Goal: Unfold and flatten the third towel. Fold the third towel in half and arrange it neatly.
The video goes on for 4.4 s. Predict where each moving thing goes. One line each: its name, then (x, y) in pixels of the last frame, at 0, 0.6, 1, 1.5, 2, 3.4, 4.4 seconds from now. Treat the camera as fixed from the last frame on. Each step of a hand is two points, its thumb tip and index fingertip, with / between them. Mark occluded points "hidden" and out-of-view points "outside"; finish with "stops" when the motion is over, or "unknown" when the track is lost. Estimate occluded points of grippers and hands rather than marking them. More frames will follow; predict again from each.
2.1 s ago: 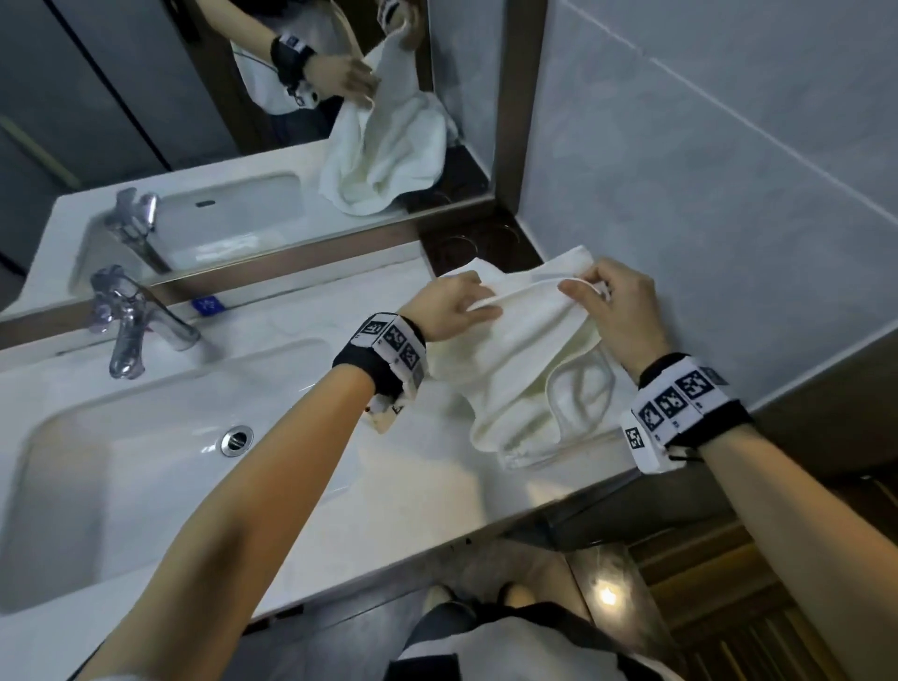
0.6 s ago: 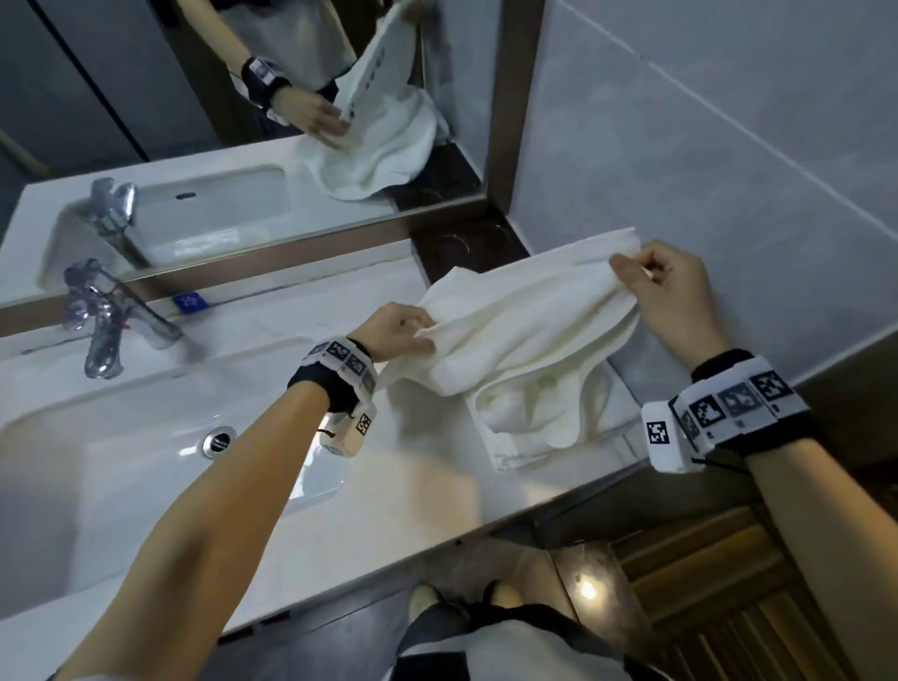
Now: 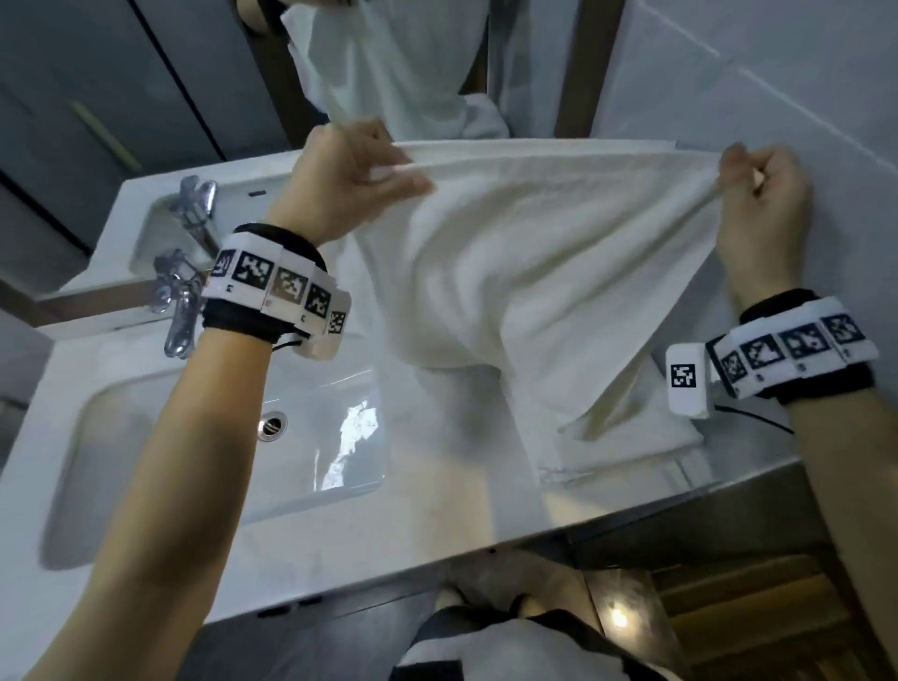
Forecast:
white towel with red logo: (540, 260) (521, 388) (513, 384) (488, 355) (488, 363) (485, 327) (494, 337)
left hand: (432, 177)/(423, 169) (397, 397)/(390, 400) (371, 385)/(374, 390) (329, 352)/(327, 344) (331, 361)/(338, 350) (355, 314)/(353, 309) (355, 351)/(358, 371)
right hand: (736, 142)/(730, 183) (625, 297)/(648, 314) (623, 291)/(629, 297) (605, 264)/(618, 270) (596, 263)/(611, 256) (568, 262)/(567, 256) (596, 285)/(594, 286)

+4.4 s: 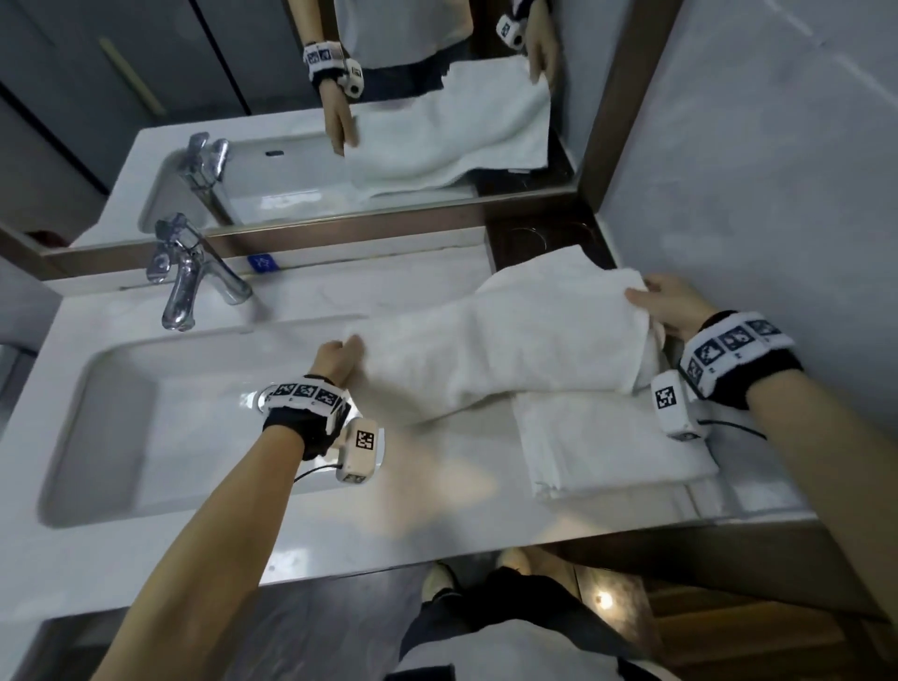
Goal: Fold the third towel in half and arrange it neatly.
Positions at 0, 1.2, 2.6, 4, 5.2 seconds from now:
white towel with red logo: (505, 337) (503, 396) (515, 393) (504, 366) (486, 333)
left hand: (358, 338)/(361, 357) (370, 433)/(366, 453) (373, 351)/(367, 370) (390, 426)/(383, 426) (323, 360)/(328, 360)
right hand: (624, 293)/(621, 291) (637, 389)/(644, 386) (569, 299)/(597, 304) (614, 317)/(634, 308) (649, 311)/(653, 330)

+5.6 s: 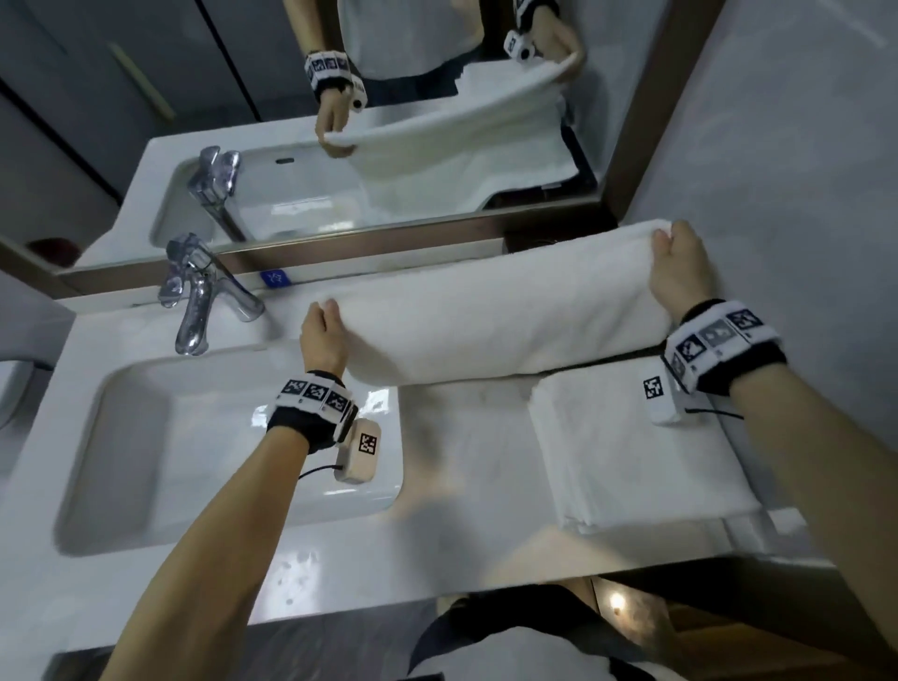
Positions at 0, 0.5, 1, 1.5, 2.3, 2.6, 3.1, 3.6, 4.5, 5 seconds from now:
white towel with red logo: (498, 312) (504, 308) (506, 319) (496, 327) (491, 332) (492, 325) (495, 274) (497, 293) (490, 289) (485, 289)
left hand: (328, 300)/(339, 321) (366, 280)/(374, 296) (393, 325)/(383, 346) (374, 352)/(358, 356) (362, 350)/(357, 380) (372, 341)/(366, 337) (323, 348)/(352, 309) (390, 337)/(374, 341) (378, 321)/(378, 336) (358, 308)/(367, 312)
right hand: (663, 229)/(657, 245) (620, 217)/(620, 220) (590, 272)/(617, 278) (598, 282)/(613, 290) (586, 271)/(618, 279) (584, 264)/(590, 262) (647, 240)/(616, 233) (605, 264)/(615, 258) (604, 271)/(613, 279) (601, 270)/(616, 282)

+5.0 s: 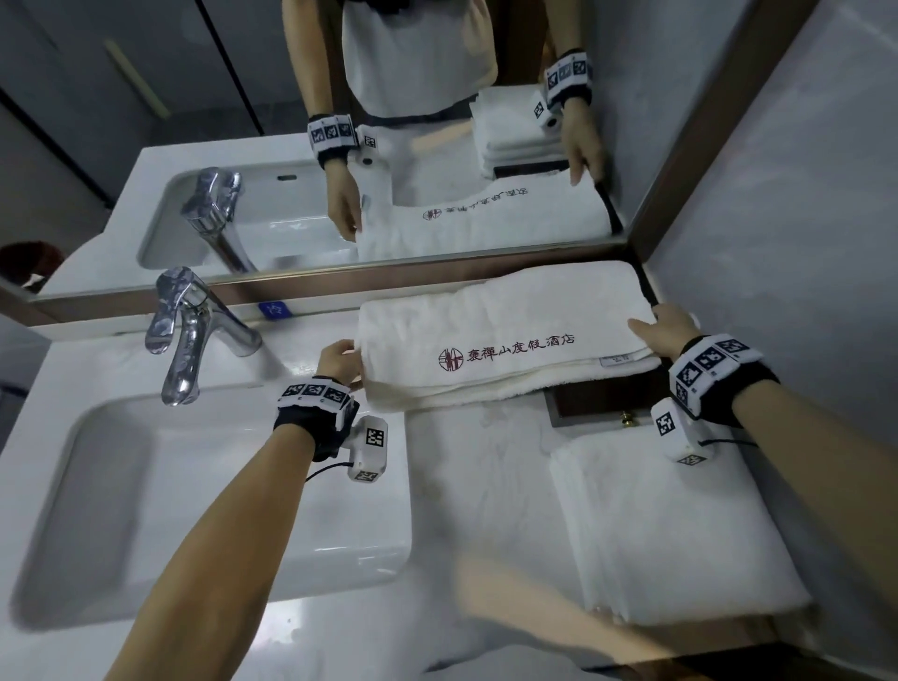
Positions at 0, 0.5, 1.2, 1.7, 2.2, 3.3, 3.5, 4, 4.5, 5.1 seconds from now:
white towel with red logo: (502, 334) (512, 328) (508, 343) (520, 335) (548, 316) (444, 358) (452, 357) (449, 358) (444, 415) (609, 449)
left hand: (364, 350)/(374, 354) (371, 336)/(365, 338) (387, 379)/(354, 345) (505, 359)/(487, 302) (535, 373)/(514, 306) (407, 338)/(390, 345) (440, 321)/(429, 284) (434, 343)/(419, 313) (376, 398)/(384, 425) (521, 437)/(533, 436)
right hand: (628, 319)/(642, 330) (646, 281)/(650, 284) (632, 337)/(654, 321) (620, 318)/(631, 317) (600, 280)/(591, 249) (471, 339)/(473, 300) (460, 347)/(471, 300) (460, 353)/(462, 314) (494, 376)/(513, 390) (706, 426)/(687, 418)

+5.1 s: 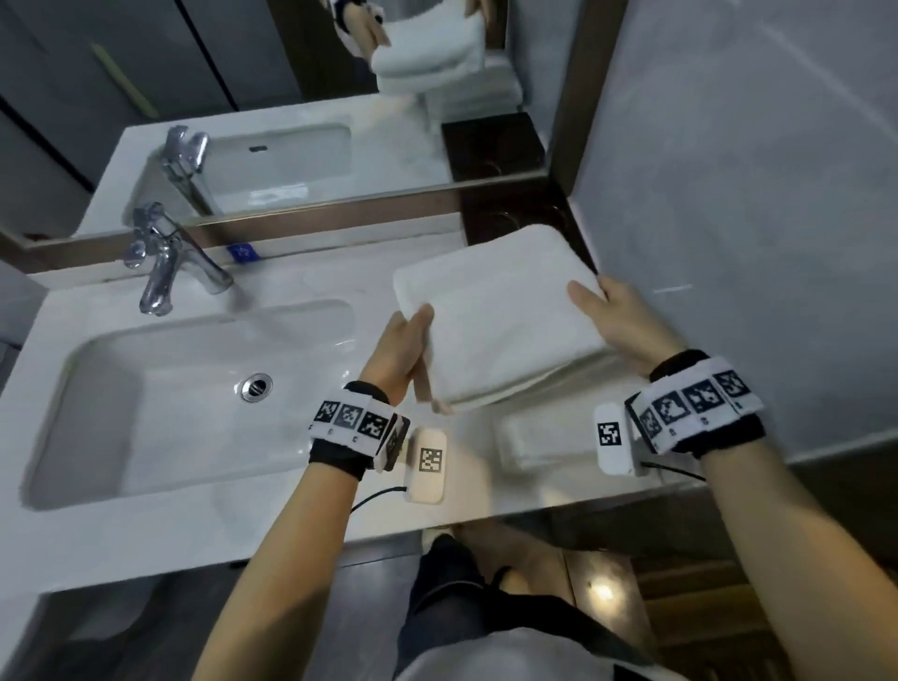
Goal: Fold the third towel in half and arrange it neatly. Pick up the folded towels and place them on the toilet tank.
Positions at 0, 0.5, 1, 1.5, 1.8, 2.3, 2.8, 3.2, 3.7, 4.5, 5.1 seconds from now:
white towel with red logo: (502, 315) (572, 362) (553, 379) (430, 400) (429, 401) (435, 404) (434, 409) (404, 472) (271, 592) outside outside
stack of folded white towels: (568, 421) (568, 421) (552, 459) (445, 479) (447, 481) (451, 484) (454, 490) (437, 563) outside outside outside
left hand: (428, 305)/(444, 313) (520, 350)/(500, 363) (494, 369)/(480, 385) (360, 388)/(351, 400) (363, 401)/(329, 390) (428, 400)/(409, 356) (396, 417)/(368, 436) (352, 494)/(335, 509) (186, 669)/(218, 632) outside outside
right hand: (571, 283)/(569, 289) (655, 352)/(661, 328) (629, 383)/(634, 358) (502, 389)/(507, 361) (502, 395)/(510, 349) (446, 395)/(450, 345) (481, 405)/(488, 404) (452, 461)/(461, 462) (332, 570)/(338, 571) outside outside

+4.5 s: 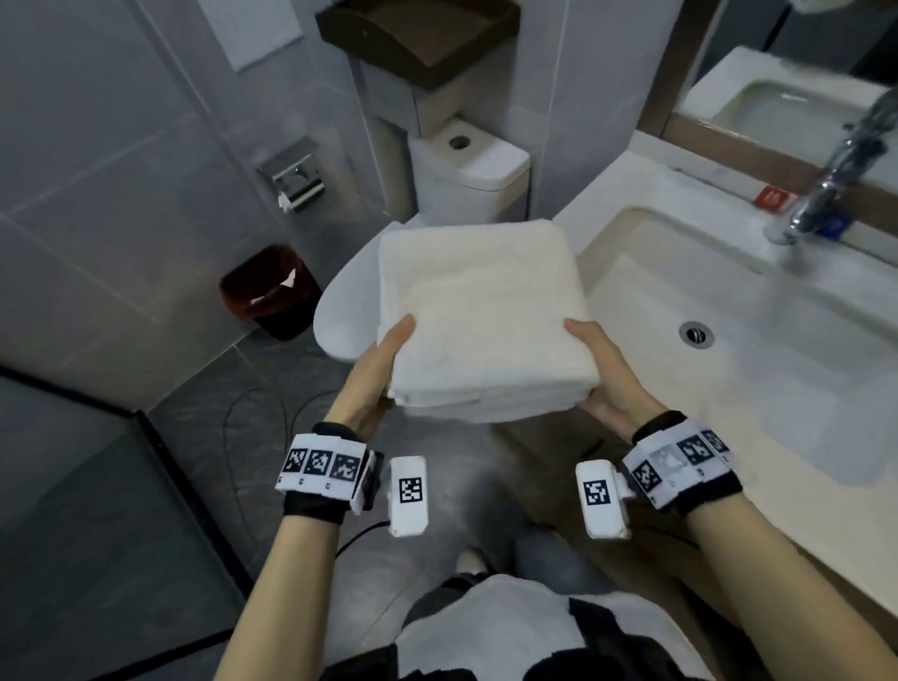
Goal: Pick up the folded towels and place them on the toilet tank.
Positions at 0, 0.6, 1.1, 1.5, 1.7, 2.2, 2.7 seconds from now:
white towel with red logo: (484, 309) (419, 88) outside outside outside outside outside
stack of folded white towels: (491, 406) (424, 164) (394, 3) outside outside (427, 15) (423, 24)
left hand: (413, 321)/(422, 320) (360, 85)/(376, 117) outside outside outside outside/(371, 8) outside
right hand: (563, 321)/(542, 323) (479, 86)/(462, 100) outside outside outside outside outside

